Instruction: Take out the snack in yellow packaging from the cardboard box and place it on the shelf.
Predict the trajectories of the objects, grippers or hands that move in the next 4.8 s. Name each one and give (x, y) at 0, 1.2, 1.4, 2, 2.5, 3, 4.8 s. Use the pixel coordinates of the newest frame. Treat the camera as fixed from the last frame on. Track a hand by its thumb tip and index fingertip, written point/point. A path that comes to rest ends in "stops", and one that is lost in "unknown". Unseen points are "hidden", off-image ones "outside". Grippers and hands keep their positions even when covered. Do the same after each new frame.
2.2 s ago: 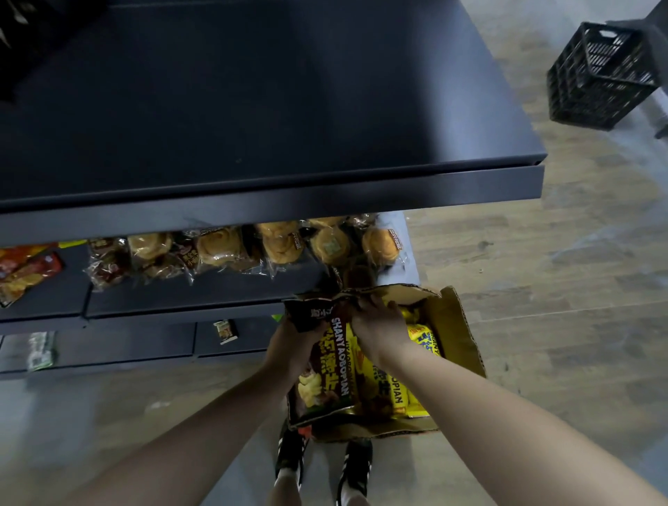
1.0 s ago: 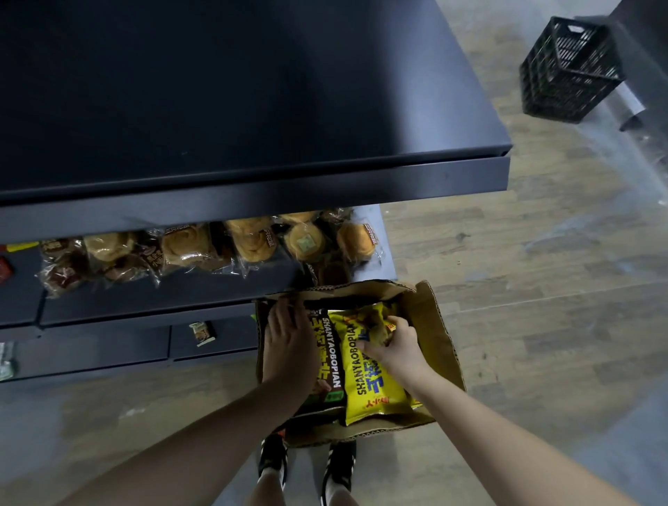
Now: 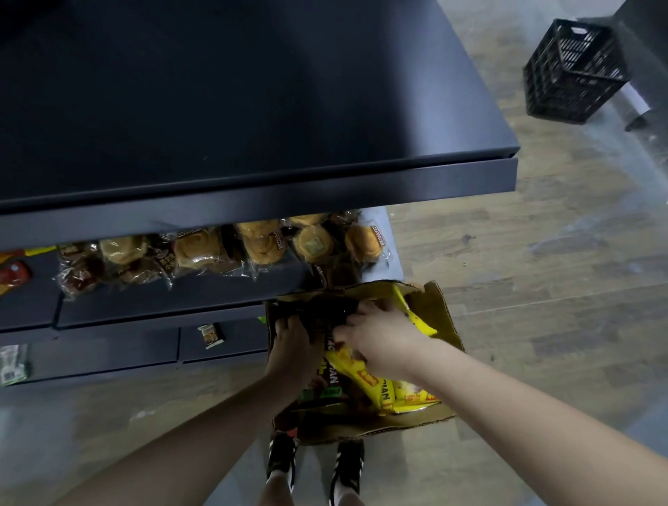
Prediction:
brown snack bag: (322, 360) (323, 353) (321, 348) (334, 360) (235, 241) outside outside
yellow snack bag: (378, 370) (385, 357) (389, 348) (376, 326) (375, 249) outside outside
left hand: (319, 332)/(301, 319) (345, 353)/(339, 323) (347, 322)/(339, 296) (306, 311)/(314, 247) unknown
right hand: (362, 343)/(336, 331) (367, 351)/(383, 318) (379, 338)/(373, 313) (315, 312)/(341, 261) (274, 79)/(294, 71) outside outside

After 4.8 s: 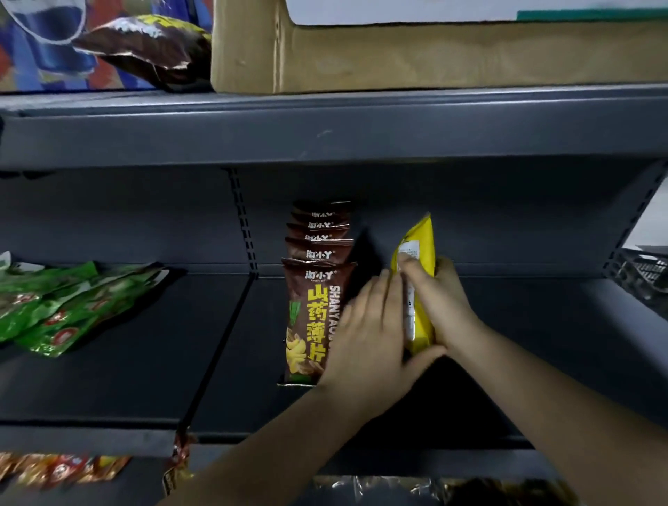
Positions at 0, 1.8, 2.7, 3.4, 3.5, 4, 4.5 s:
yellow snack bag: (415, 284) (377, 238) (378, 242) (378, 236) stops
left hand: (440, 339)/(396, 273) (397, 249)/(361, 251) (398, 294)/(369, 274) (634, 463)/(640, 457) outside outside outside
right hand: (399, 249)/(408, 255) (398, 276)/(396, 273) (404, 243)/(411, 262) (646, 413)/(659, 448) outside outside outside

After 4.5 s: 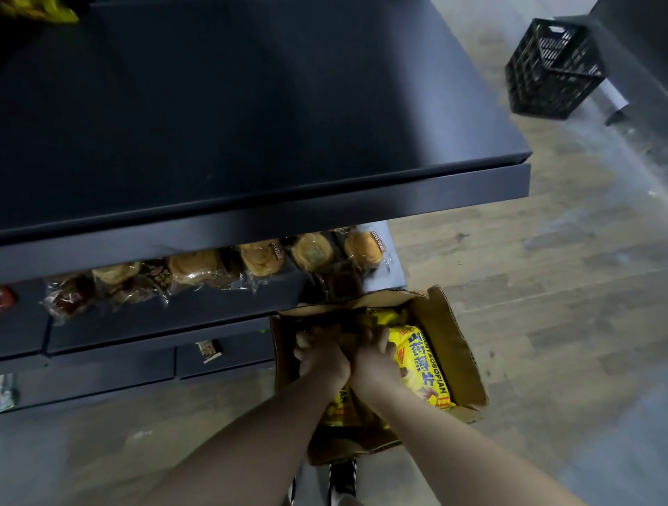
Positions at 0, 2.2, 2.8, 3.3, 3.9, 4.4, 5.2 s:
yellow snack bag: (339, 391) (375, 371) (449, 376) outside outside outside outside
yellow snack bag: (374, 381) (427, 368) hidden (67, 23) outside outside outside
left hand: (338, 345)/(312, 322) (378, 305)/(381, 288) (503, 374)/(388, 191) (37, 194)/(71, 50) outside outside outside
right hand: (351, 360)/(363, 330) (390, 288)/(401, 274) (494, 148)/(487, 151) outside outside outside outside

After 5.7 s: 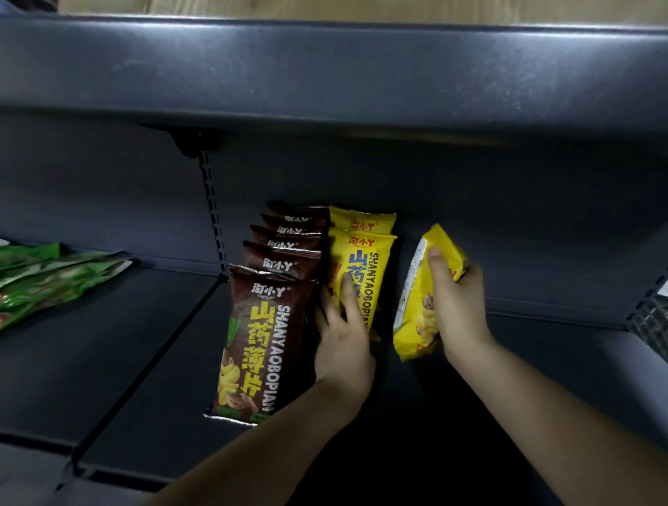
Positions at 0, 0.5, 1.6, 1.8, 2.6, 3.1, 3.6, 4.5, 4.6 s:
yellow snack bag: (358, 279) (361, 237) stops
yellow snack bag: (426, 294) (414, 307) (354, 288) (355, 288) (355, 287) (353, 301) stops
left hand: (361, 350)/(341, 272) (368, 322)/(352, 265) (372, 328)/(324, 272) (368, 336)/(326, 271) (360, 338)/(325, 276) (354, 370)/(330, 318) outside outside outside
right hand: (438, 244)/(445, 256) (410, 258)/(430, 261) (341, 295)/(357, 288) (342, 314)/(349, 308) (346, 333)/(360, 312) (389, 344)/(381, 338) outside outside outside

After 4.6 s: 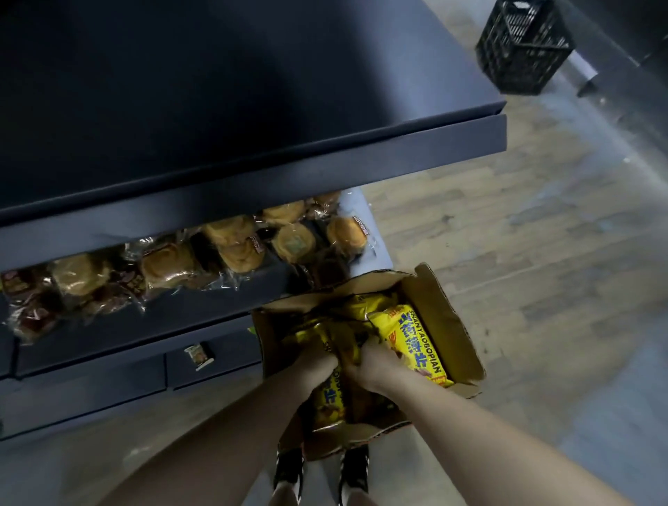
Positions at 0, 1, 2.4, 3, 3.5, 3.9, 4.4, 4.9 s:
yellow snack bag: (327, 381) (330, 371) outside hidden hidden hidden outside outside
yellow snack bag: (364, 365) (375, 354) (516, 471) hidden hidden hidden hidden hidden
left hand: (335, 352)/(334, 344) (327, 342)/(331, 343) (347, 303)/(349, 279) unknown
right hand: (342, 360)/(371, 342) (352, 337)/(356, 336) (361, 234)/(360, 214) unknown

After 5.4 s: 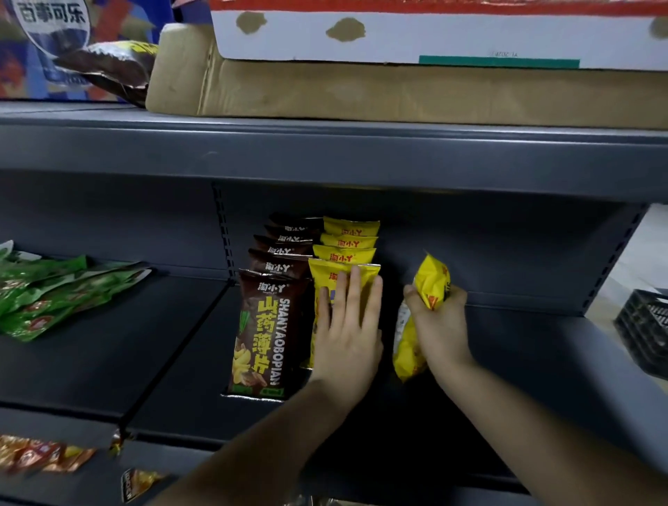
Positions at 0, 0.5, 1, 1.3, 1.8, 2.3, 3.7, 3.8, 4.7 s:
yellow snack bag: (340, 303) (339, 295) (333, 275) stops
yellow snack bag: (420, 318) (408, 321) (360, 319) (344, 316) (336, 319) (334, 339) (329, 342) stops
left hand: (371, 330)/(368, 280) (368, 322)/(361, 282) (339, 374)/(331, 310) (354, 377)/(314, 322) (358, 382)/(297, 318) (273, 377)/(229, 324) (271, 404)/(254, 350) (289, 430)/(284, 372) outside
right hand: (408, 282)/(432, 282) (390, 285)/(412, 277) (330, 324)/(358, 300) (317, 306)/(357, 305) (307, 338)/(325, 316) (307, 373)/(314, 348) (350, 382)/(353, 381) (378, 390)/(372, 381) outside

